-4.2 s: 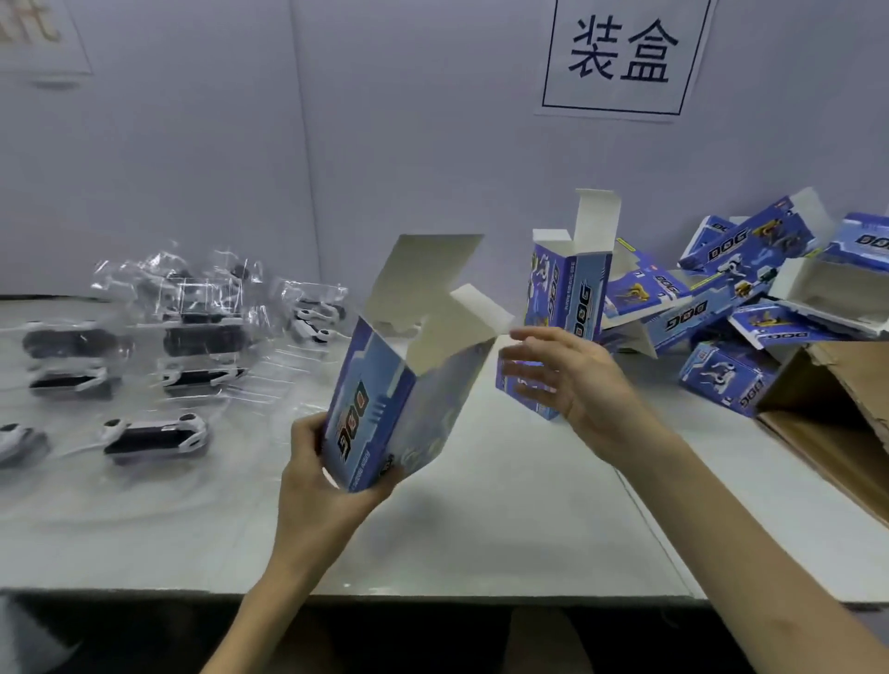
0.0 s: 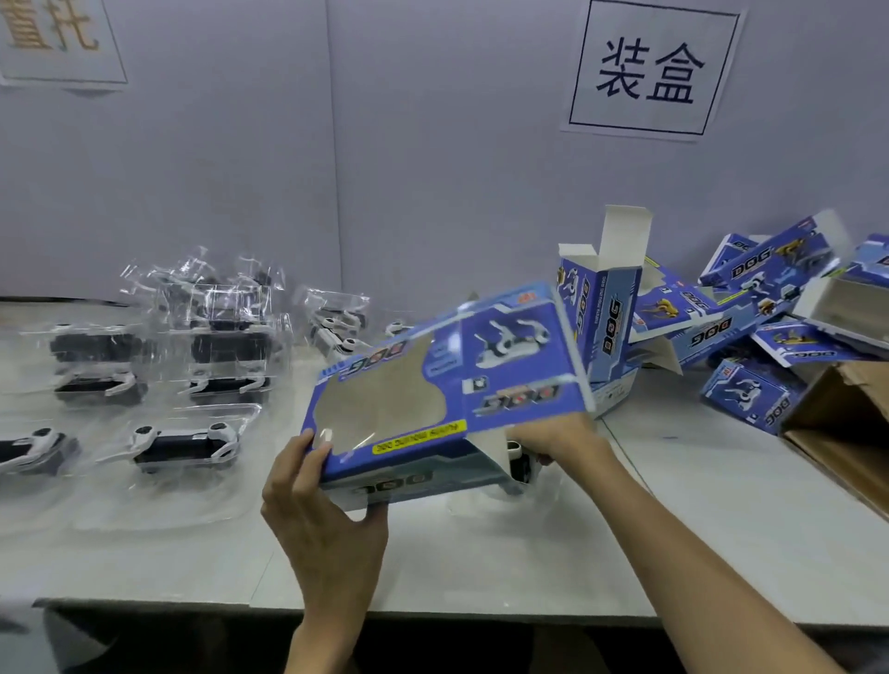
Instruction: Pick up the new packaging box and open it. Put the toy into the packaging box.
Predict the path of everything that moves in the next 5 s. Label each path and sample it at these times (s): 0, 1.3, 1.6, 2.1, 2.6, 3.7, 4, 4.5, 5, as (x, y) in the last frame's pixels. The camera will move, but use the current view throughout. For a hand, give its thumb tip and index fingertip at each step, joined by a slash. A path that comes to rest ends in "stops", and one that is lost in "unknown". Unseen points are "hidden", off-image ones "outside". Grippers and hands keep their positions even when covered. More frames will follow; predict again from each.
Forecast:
blue DOG toy box: (438, 403) (374, 397) (399, 400) (445, 427) (469, 465) (497, 472) stops
robot dog toy in clear tray: (517, 466) (556, 445) (589, 451) (585, 473) (643, 511) (504, 381) (502, 384) (498, 380) (502, 387)
left hand: (385, 485)/(326, 440) (381, 482)/(306, 436) (378, 487)/(312, 430) (380, 498)/(356, 431) (376, 503)/(368, 436) (494, 547)/(446, 484) stops
right hand: (518, 436)/(530, 435) (578, 450)/(593, 447) (630, 468)/(617, 458) (624, 464)/(631, 464) (626, 481)/(639, 483) (655, 471)/(628, 462) (650, 321)/(625, 324) (484, 382)/(464, 321) (503, 320)/(471, 312)

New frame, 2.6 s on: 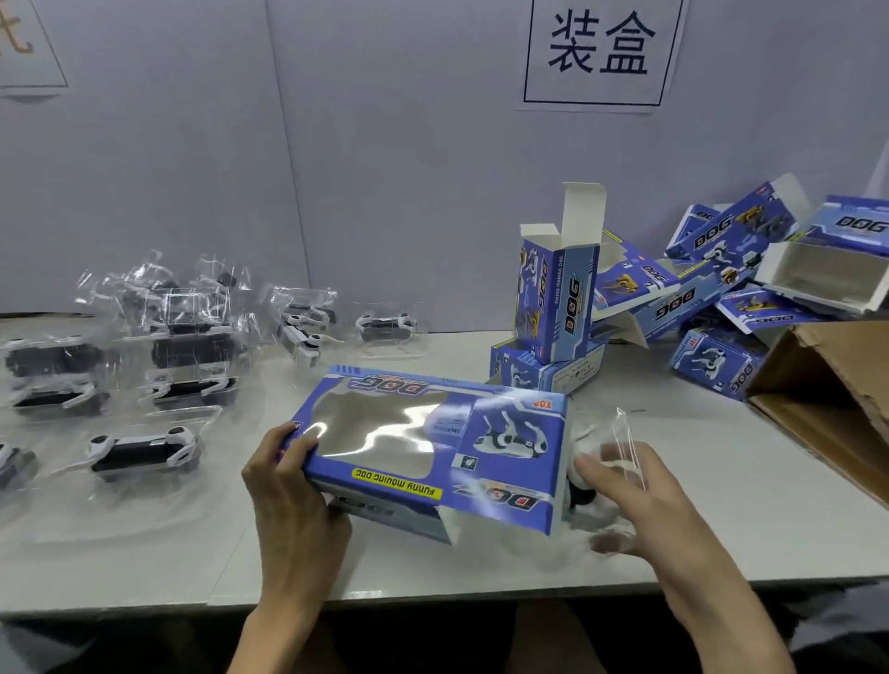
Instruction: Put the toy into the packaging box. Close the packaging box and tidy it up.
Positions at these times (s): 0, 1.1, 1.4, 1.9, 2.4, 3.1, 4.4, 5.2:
blue DOG toy box: (424, 452) (452, 457) (453, 460) (452, 459) (455, 458) (455, 459) (455, 462) (475, 475)
robot dog toy in clear tray: (583, 484) (454, 366) (452, 369) (430, 365) (434, 372) (421, 388) (433, 390) hidden
left hand: (334, 496)/(315, 430) (446, 530)/(404, 471) (448, 530)/(408, 469) (446, 525)/(406, 467) (444, 526)/(408, 467) (446, 526)/(409, 467) (418, 419)/(374, 358) (501, 403)/(483, 375)
right hand: (565, 456)/(583, 457) (599, 444)/(572, 438) (566, 295)/(540, 299) (420, 368)/(398, 308) (436, 305)/(405, 299) (436, 353)/(388, 362) (519, 368)/(535, 347) (510, 368)/(488, 360)

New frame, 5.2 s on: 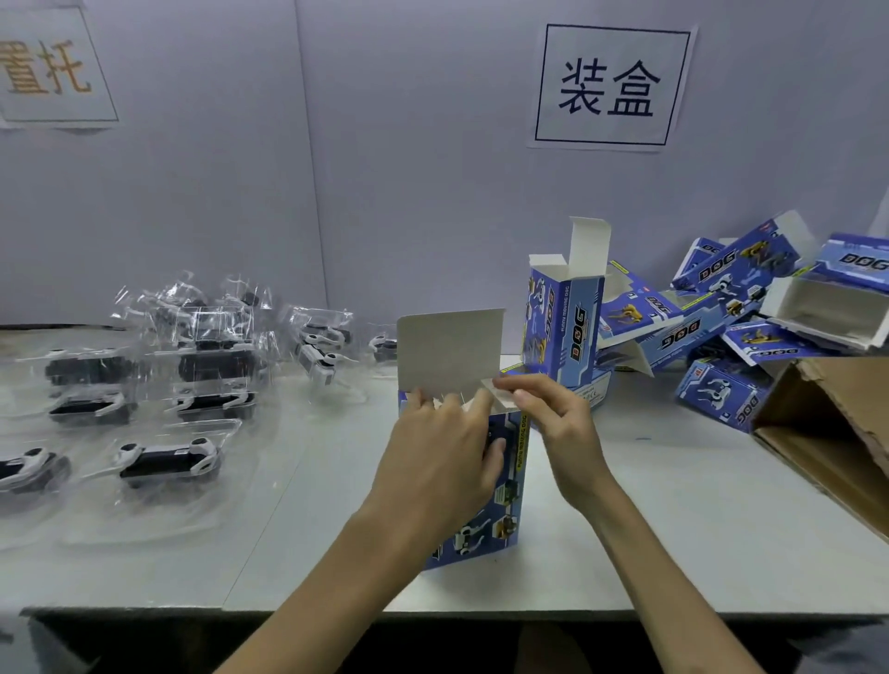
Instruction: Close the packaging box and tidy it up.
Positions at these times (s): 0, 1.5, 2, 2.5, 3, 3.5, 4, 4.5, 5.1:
blue DOG toy box: (479, 493) (457, 488) (450, 493) (458, 485) (453, 492) (446, 486) (450, 476) (447, 476) (479, 453)
left hand: (505, 425)/(489, 398) (437, 474)/(448, 427) (426, 487)/(436, 460) (444, 459)/(444, 419) (445, 451)/(452, 427) (437, 435)/(439, 410) (405, 432)/(418, 402) (405, 427)/(417, 395) (473, 509)/(467, 419)
right hand: (515, 392)/(495, 384) (440, 403)/(410, 388) (440, 411)/(398, 400) (474, 400)/(454, 380) (479, 435)/(478, 422) (488, 440)/(479, 416) (495, 421)/(484, 406) (482, 419)/(470, 404) (563, 385)/(526, 429)

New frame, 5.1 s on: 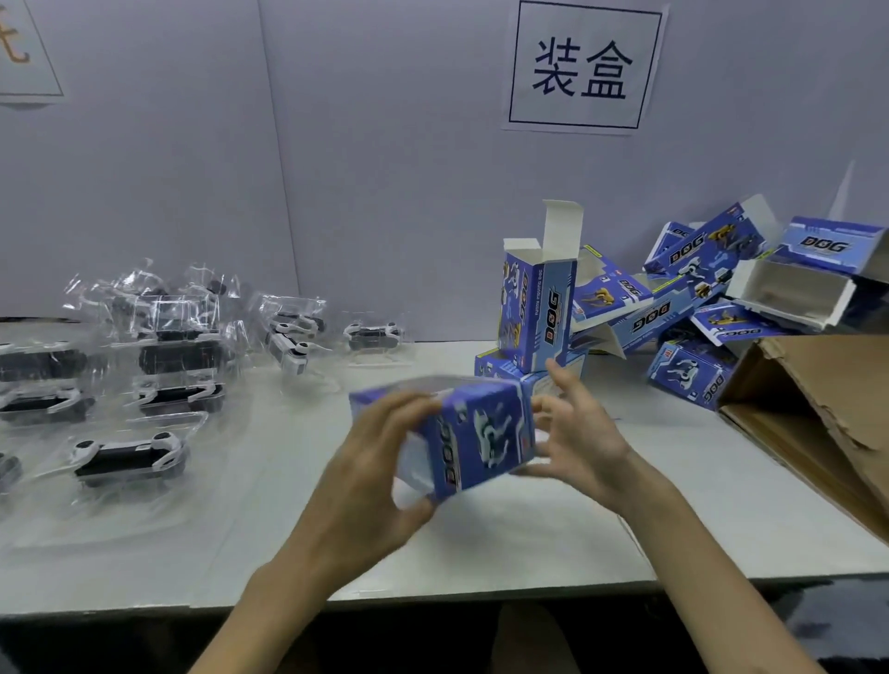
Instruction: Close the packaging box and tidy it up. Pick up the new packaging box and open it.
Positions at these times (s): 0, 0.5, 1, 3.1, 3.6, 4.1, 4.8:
blue DOG toy box: (451, 438) (678, 365) hidden hidden hidden hidden hidden
blue DOG toy box: (538, 308) (538, 308) (538, 308) hidden hidden (397, 444) (389, 422)
robot dog toy in clear tray: (126, 459) (126, 459) (126, 459) (126, 459) (103, 497) (442, 392) (530, 418)
left hand: (446, 493)/(438, 403) (460, 539)/(451, 448) (454, 528)/(461, 512) unknown
right hand: (535, 368)/(500, 413) (720, 393)/(717, 412) (615, 432)/(628, 417) (120, 507)/(141, 409) (103, 520)/(127, 456) (485, 526)/(478, 384) (538, 497)/(563, 415)

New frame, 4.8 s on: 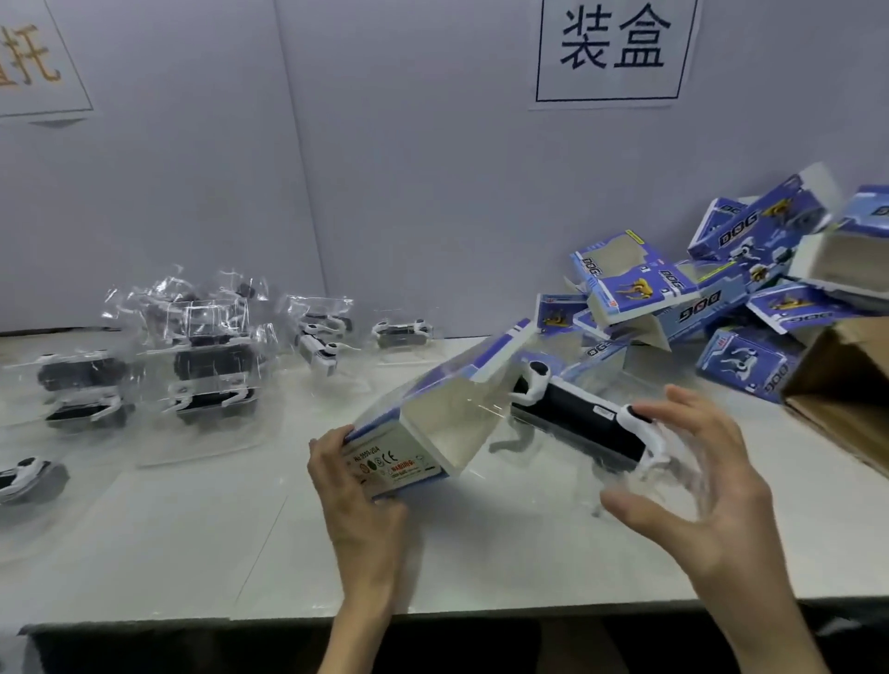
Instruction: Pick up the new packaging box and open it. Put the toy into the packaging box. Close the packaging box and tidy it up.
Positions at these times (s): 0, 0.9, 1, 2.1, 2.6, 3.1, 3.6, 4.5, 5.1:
blue DOG toy box: (424, 424) (459, 415) (449, 419) (506, 462) (507, 466) (507, 468) (520, 468) (488, 461) (491, 453)
robot dog toy in clear tray: (583, 421) (499, 326) (468, 305) (453, 390) (491, 389) (486, 384) hidden hidden hidden
left hand: (379, 507)/(355, 429) (457, 480)/(395, 411) (450, 470)/(386, 412) (479, 507)/(437, 436) (479, 417)/(467, 391) (476, 415)/(484, 395) (550, 414)/(510, 388) (495, 413)/(527, 359) (480, 431)/(480, 385)
right hand: (598, 510)/(622, 417) (695, 446)/(700, 411) (684, 447)/(684, 422) (442, 381)/(474, 400) (462, 372)/(484, 390) (565, 359)/(579, 351) (558, 361)/(527, 366) (481, 286)/(458, 287) (479, 363)/(453, 351)

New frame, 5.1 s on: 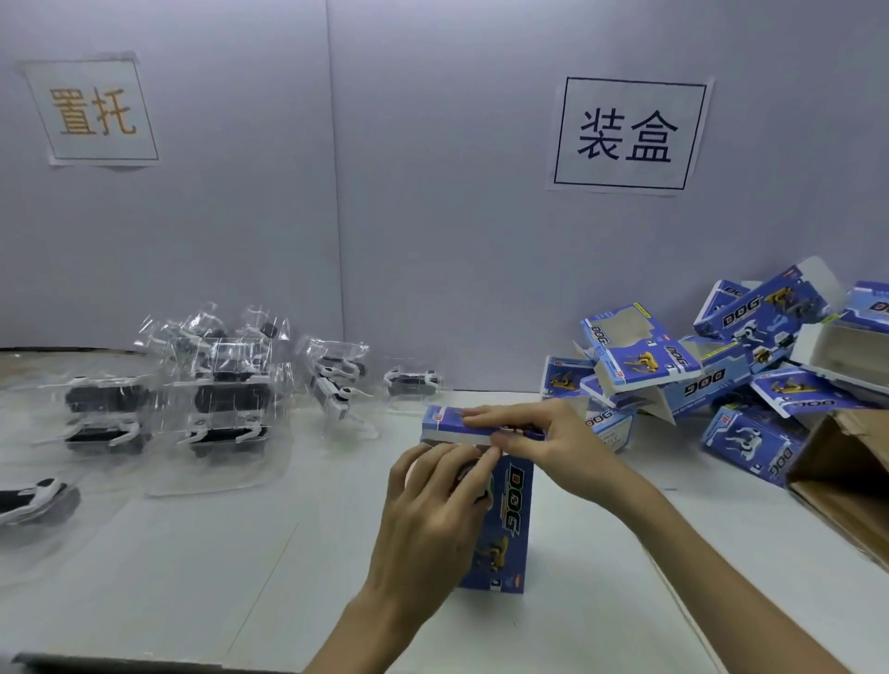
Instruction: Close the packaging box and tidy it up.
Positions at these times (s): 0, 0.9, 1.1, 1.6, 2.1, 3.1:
blue DOG toy box: (493, 514) (483, 514) (485, 515) (473, 508) (485, 509) outside
left hand: (486, 493)/(490, 448) (468, 490)/(483, 445) (474, 488)/(493, 443) (434, 452)/(431, 435) (474, 468)/(464, 399) (501, 544)/(501, 475)
right hand: (490, 426)/(467, 414) (502, 442)/(492, 431) (506, 461)/(487, 442) (507, 470)/(496, 446) (534, 434)/(523, 440) (832, 481)/(829, 459)

